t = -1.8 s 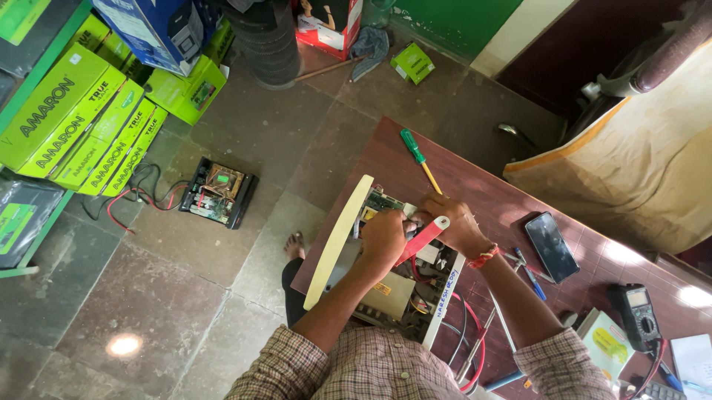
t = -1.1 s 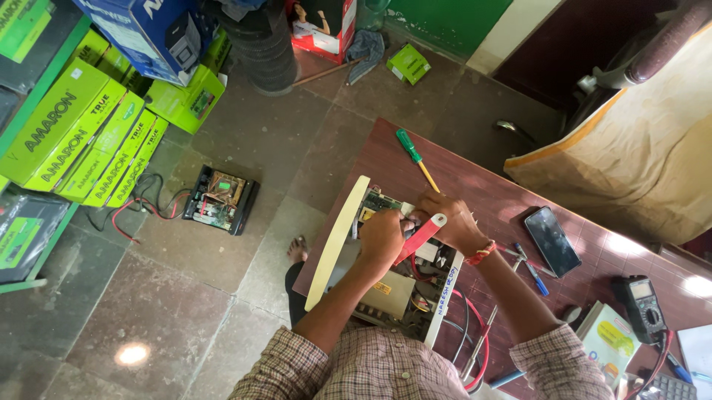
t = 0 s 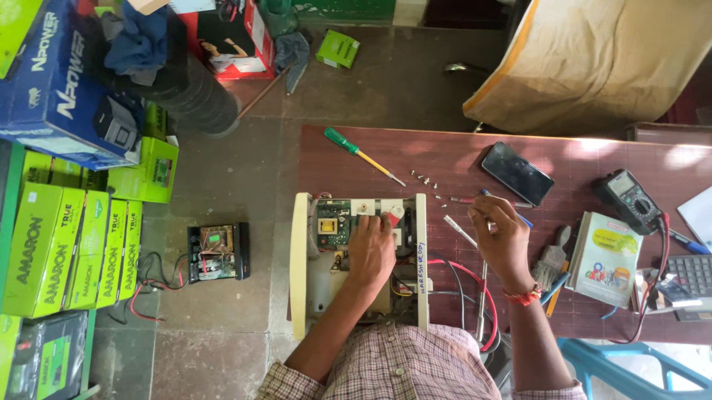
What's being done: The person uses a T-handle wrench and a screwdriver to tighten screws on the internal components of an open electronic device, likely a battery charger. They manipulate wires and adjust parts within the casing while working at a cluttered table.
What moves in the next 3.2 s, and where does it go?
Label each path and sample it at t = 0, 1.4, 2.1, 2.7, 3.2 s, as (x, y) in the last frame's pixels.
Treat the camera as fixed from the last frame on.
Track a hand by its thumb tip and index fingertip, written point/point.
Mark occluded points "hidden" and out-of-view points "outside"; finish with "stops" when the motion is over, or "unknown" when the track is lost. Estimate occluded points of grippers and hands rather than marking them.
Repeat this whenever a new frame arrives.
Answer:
small metal screw: hidden hidden (424, 178) (448, 183) (395, 201)
right hand: (474, 211)/(475, 205) (458, 206)/(458, 200) (427, 182)/(424, 177) (449, 183)/(447, 180) (407, 203)/(395, 199)

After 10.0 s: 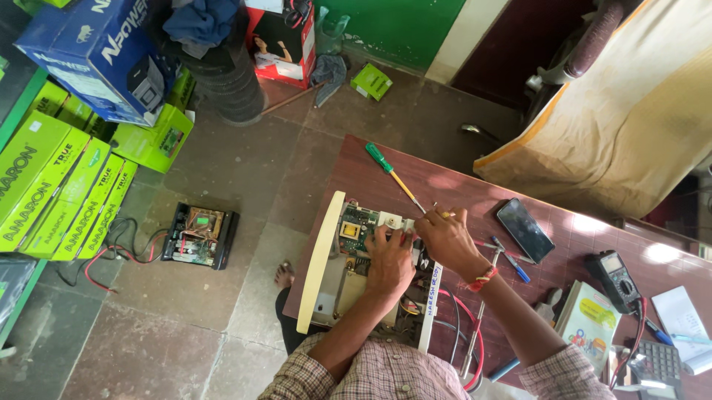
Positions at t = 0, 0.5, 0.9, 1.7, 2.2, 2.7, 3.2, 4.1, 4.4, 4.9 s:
T-handle wrench with blue handle: (503, 370) (503, 370) (534, 292) outside hidden hidden hidden hidden hidden (377, 307)
flat red connector strap: (404, 238) (411, 238) (418, 242) (397, 270) stops
left hand: (406, 250)/(408, 235) (409, 246)/(407, 234) (412, 249)/(410, 233) (469, 327)/(488, 308) (474, 261)/(480, 248) (441, 235)/(444, 227) (430, 228)/(434, 222) (430, 225)/(440, 217) stops
right hand: (418, 234)/(420, 227) (478, 254)/(481, 250) (490, 285)/(497, 288) (533, 340)/(514, 315) (547, 315)/(556, 295) (470, 222)/(477, 215) (453, 222)/(456, 209) (449, 217)/(444, 207) (433, 215)/(449, 195) (442, 226)/(427, 207)

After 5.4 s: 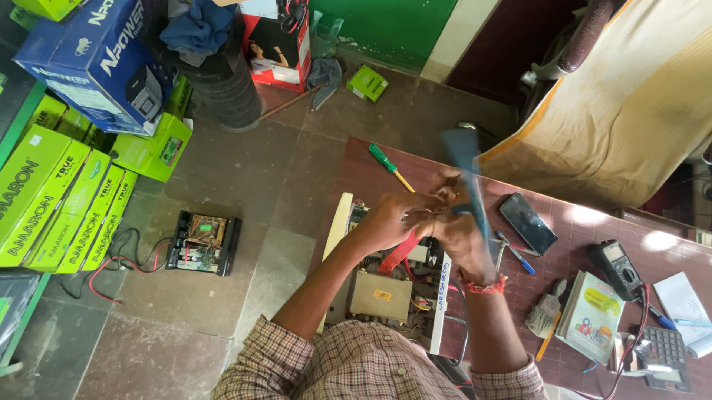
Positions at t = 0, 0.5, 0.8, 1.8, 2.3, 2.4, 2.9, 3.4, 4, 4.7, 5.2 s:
T-handle wrench with blue handle: (454, 209) (454, 203) (448, 200) (480, 209) (482, 207) (483, 206) (481, 204) (486, 212) stops
left hand: (429, 218)/(440, 204) (424, 211)/(439, 198) (427, 211)/(438, 201) (457, 220)/(461, 211) (457, 224)/(460, 212) (458, 228)/(462, 212) (465, 218)/(473, 206) (470, 224)/(474, 216) (468, 220)/(475, 213) (469, 221)/(475, 215) (468, 222)/(471, 224)
right hand: (424, 219)/(444, 185) (454, 213)/(444, 198) (445, 202)/(446, 186) (494, 207)/(497, 199) (488, 201)/(488, 191) (484, 199)/(490, 188) (485, 221)/(481, 207) (478, 205)/(488, 183) (492, 209)/(490, 204) (490, 209)/(516, 193) (521, 221)/(506, 186)

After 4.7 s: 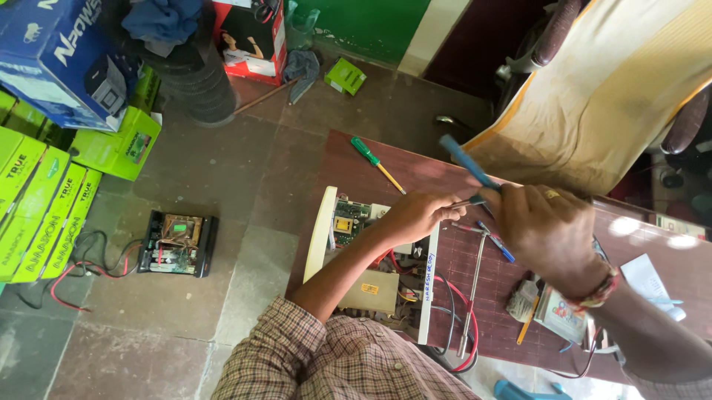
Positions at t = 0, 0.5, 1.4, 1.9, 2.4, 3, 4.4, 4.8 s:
T-handle wrench with blue handle: (472, 201) (471, 206) (464, 215) (456, 216) (462, 208) (461, 206) (444, 207) (431, 198)
left hand: (458, 214)/(463, 208) (456, 215)/(459, 217) (446, 226)/(455, 207) (418, 240)/(407, 218) (423, 234)/(409, 223) (424, 230)/(413, 220) (398, 224)/(392, 207) (400, 224)/(393, 207)
right hand: (481, 203)/(506, 186) (513, 213)/(500, 180) (532, 177)/(502, 191) (515, 201)/(495, 199) (507, 212)/(483, 199) (488, 217)/(472, 207) (508, 206)/(461, 202) (504, 152)/(461, 175)

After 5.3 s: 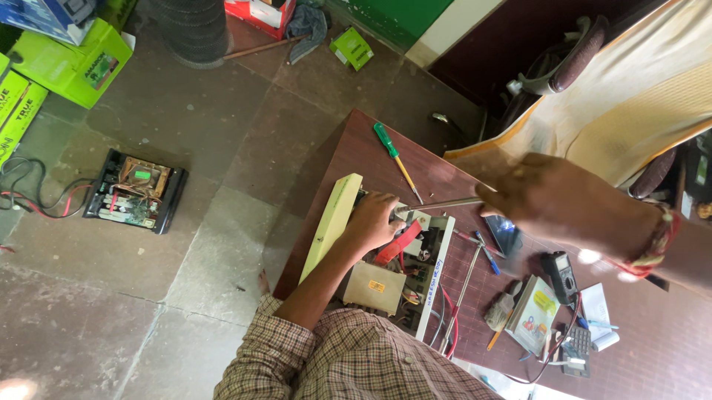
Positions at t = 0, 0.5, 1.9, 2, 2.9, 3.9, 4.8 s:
T-handle wrench with blue handle: (465, 201) (476, 208) (453, 201) (451, 201) (431, 191) (461, 282) (527, 232)
left hand: (403, 225)/(396, 202) (413, 214)/(406, 206) (404, 225)/(395, 192) (403, 212)/(397, 191) (397, 207)/(392, 194) (386, 224)/(373, 212) (398, 219)/(389, 187)
right hand: (496, 211)/(480, 195) (497, 183)/(487, 200) (480, 216)/(468, 205) (475, 216)/(468, 206) (440, 181)/(441, 179) (466, 329)/(466, 315) (567, 260)/(562, 248)

